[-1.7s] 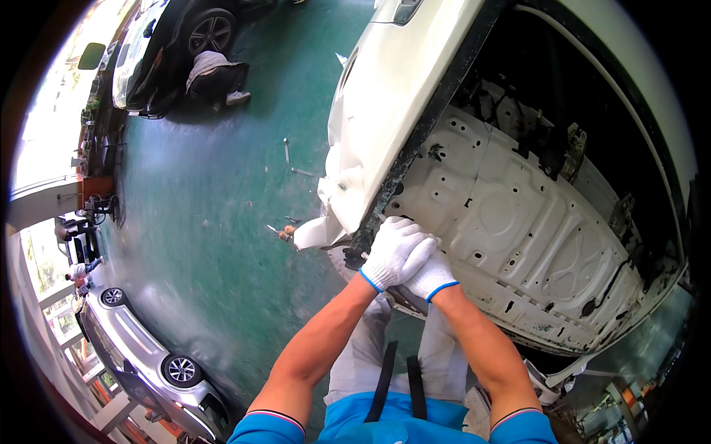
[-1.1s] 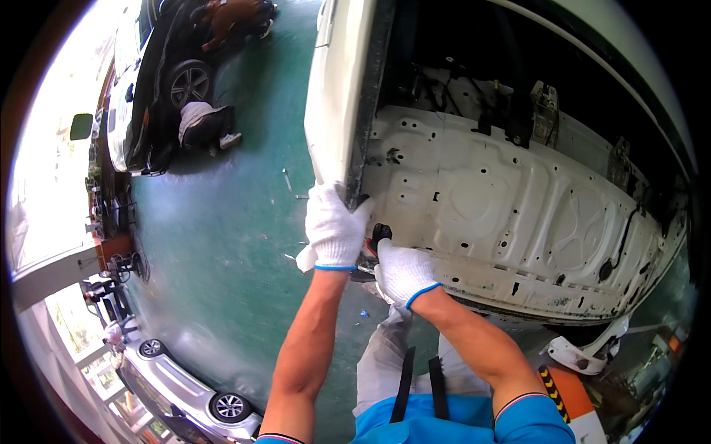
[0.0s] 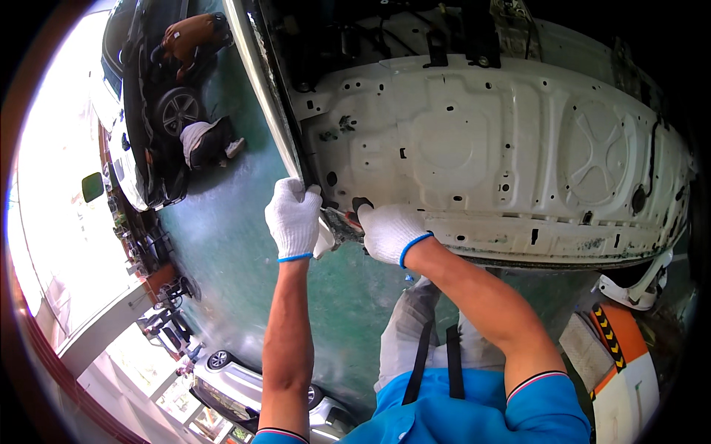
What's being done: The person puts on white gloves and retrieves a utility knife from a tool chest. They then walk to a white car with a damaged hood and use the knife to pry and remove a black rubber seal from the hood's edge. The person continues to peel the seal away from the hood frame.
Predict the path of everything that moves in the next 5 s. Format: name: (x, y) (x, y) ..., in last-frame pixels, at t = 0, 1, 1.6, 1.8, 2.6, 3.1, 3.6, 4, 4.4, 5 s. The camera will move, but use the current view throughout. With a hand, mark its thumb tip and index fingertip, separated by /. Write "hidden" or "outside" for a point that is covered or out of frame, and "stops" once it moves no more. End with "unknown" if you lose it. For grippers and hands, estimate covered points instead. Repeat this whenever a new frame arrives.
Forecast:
red and black utility knife: (353, 220) (354, 260) (355, 230) (348, 229) (359, 231) (372, 241) (384, 252) (414, 245) (413, 238) (410, 194)
black rubber seal strip: (273, 94) (269, 86) (268, 95) (264, 93) (268, 93) (268, 94) (267, 95) (279, 123) (290, 108) (259, 94)
left hand: (315, 187)/(301, 187) (312, 189)/(300, 191) (309, 190)/(299, 191) (308, 190)/(299, 192) (308, 193)/(298, 195) (303, 200)/(295, 205) (280, 212)/(270, 210) (291, 209)/(284, 200) (293, 193)/(289, 195) (257, 203)/(243, 205)
right hand: (375, 231)/(374, 221) (372, 270)/(373, 267) (366, 244)/(371, 235) (363, 243)/(366, 234) (376, 249)/(377, 242) (369, 277)/(370, 272) (406, 268)/(406, 255) (415, 265)/(428, 248) (411, 253)/(415, 250) (412, 194)/(403, 191)

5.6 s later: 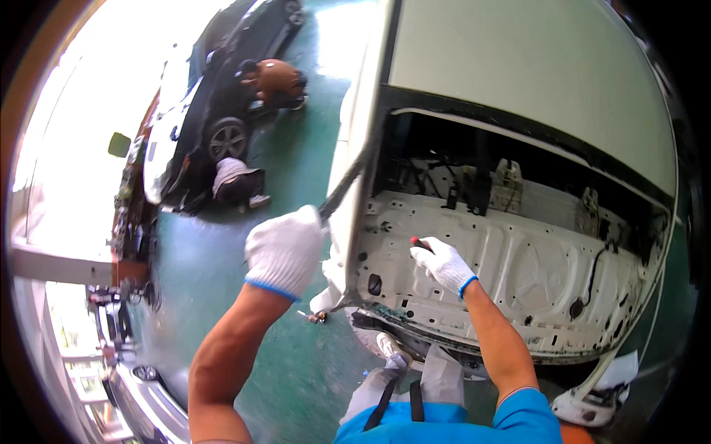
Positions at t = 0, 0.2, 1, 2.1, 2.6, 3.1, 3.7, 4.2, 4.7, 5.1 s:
red and black utility knife: (419, 243) (421, 269) (431, 283) (452, 244) (442, 221) (447, 187) (437, 206) (468, 197) (454, 185) (457, 200)
black rubber seal strip: (351, 178) (357, 168) hidden (353, 126) (359, 120) (338, 103) (373, 189) (393, 190) (407, 187) (409, 190)
left hand: (325, 231)/(304, 230) (332, 221)/(327, 219) (387, 177)/(381, 172) (316, 126)/(289, 103) (318, 126)/(302, 104) (297, 93)/(277, 84) (385, 261)/(356, 254) (415, 260)/(403, 253) (441, 263)/(427, 247) (448, 257)/(428, 247)
right hand: (414, 251)/(417, 250) (416, 274)/(419, 277) (427, 283)/(436, 291) (443, 256)/(452, 244) (434, 234)/(443, 224) (443, 196)/(443, 200) (432, 211)/(431, 220) (463, 204)/(463, 207) (449, 188)/(450, 191) (448, 204)/(451, 203)

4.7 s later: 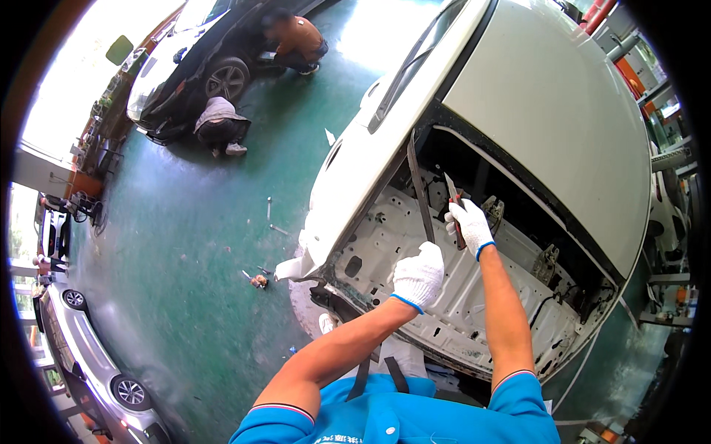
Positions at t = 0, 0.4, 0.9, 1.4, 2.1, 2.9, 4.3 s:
red and black utility knife: (455, 203) (455, 216) (451, 220) (430, 191) (422, 150) (424, 142) (412, 151)
black rubber seal strip: (420, 191) (420, 195) (424, 190) (439, 104) (417, 83) (420, 89) (420, 100)
left hand: (429, 265)/(421, 247) (435, 261)/(422, 247) (447, 261)/(432, 248) (450, 71)/(445, 75) (425, 14)/(421, 27) (421, 27)/(420, 43) (396, 49)/(402, 66)
right hand: (452, 204)/(450, 207) (448, 217)/(449, 217) (451, 211)/(442, 213) (425, 200)/(435, 193) (429, 160)/(432, 152) (435, 149)/(436, 147) (408, 159)/(422, 158)

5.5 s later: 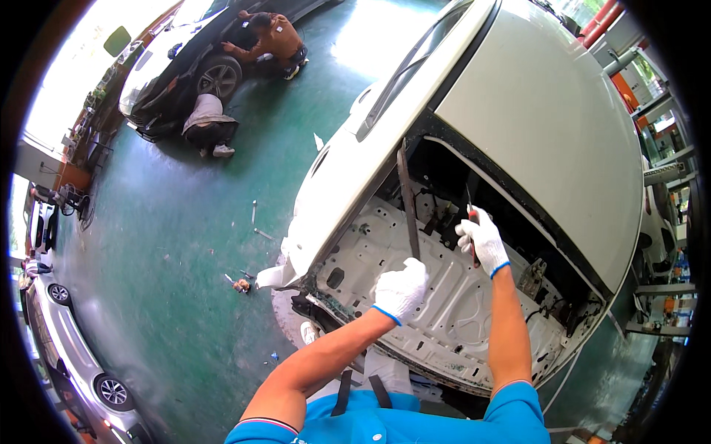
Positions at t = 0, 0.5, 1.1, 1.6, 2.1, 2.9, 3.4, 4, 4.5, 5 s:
red and black utility knife: (472, 218) (444, 140) (426, 128) (447, 84) (451, 88) (474, 103) (470, 143) (463, 185) (455, 185) (438, 146)
black rubber seal strip: (408, 202) (422, 201) (435, 202) (433, 200) (432, 201) (425, 202) (413, 202) (395, 206) (351, 173) (406, 201)
left hand: (425, 275)/(410, 268) (449, 278)/(432, 266) (457, 279)/(441, 264) (456, 280)/(441, 264) (454, 283)/(439, 266) (442, 283)/(431, 269) (419, 280)/(411, 268) (384, 276)/(380, 270) (286, 202)/(297, 207) (412, 282)/(409, 266)
right hand: (466, 223)/(465, 211) (448, 148)/(443, 139) (435, 122)/(431, 123) (419, 116)/(422, 116) (421, 120)/(422, 119) (433, 125)/(431, 128) (438, 141)/(438, 138) (465, 189)/(463, 184) (451, 192)/(452, 186) (440, 153)/(443, 150)

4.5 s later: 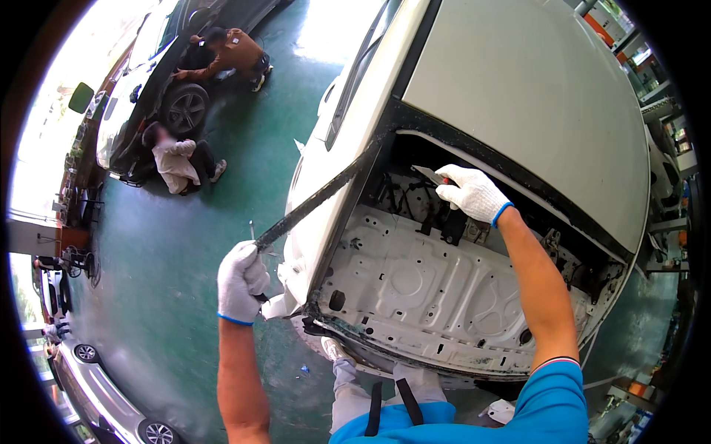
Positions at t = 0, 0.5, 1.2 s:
red and black utility knife: (442, 180) (412, 140) (388, 137)
black rubber seal strip: (318, 198) (390, 210) (390, 210)
left hand: (254, 249)/(268, 250) (414, 298)/(407, 282) (396, 295)/(390, 280)
right hand: (439, 190)/(439, 181) (416, 148)/(419, 142) (405, 136)/(407, 134)

